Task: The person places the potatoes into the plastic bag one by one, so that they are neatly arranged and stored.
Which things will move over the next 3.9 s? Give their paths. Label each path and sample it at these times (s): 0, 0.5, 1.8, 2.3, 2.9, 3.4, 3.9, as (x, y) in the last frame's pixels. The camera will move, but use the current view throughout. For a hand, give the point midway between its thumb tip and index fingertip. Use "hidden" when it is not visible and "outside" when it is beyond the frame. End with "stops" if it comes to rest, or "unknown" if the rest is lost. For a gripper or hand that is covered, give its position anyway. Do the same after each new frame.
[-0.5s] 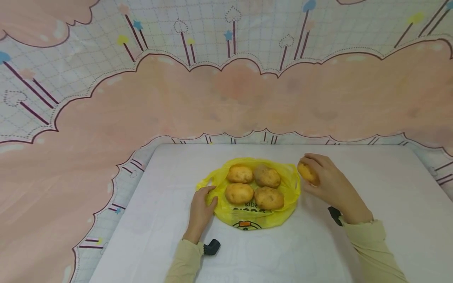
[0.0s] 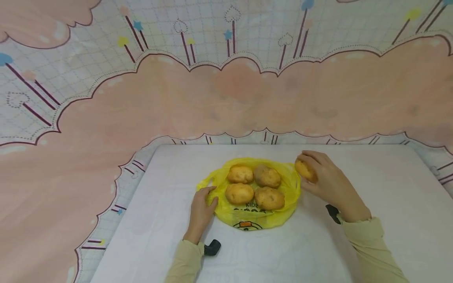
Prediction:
yellow potato: (306, 171) (300, 167) (273, 175) (263, 178) (256, 182) stops
right hand: (296, 168) (291, 167) (264, 172) (255, 176) (247, 181) stops

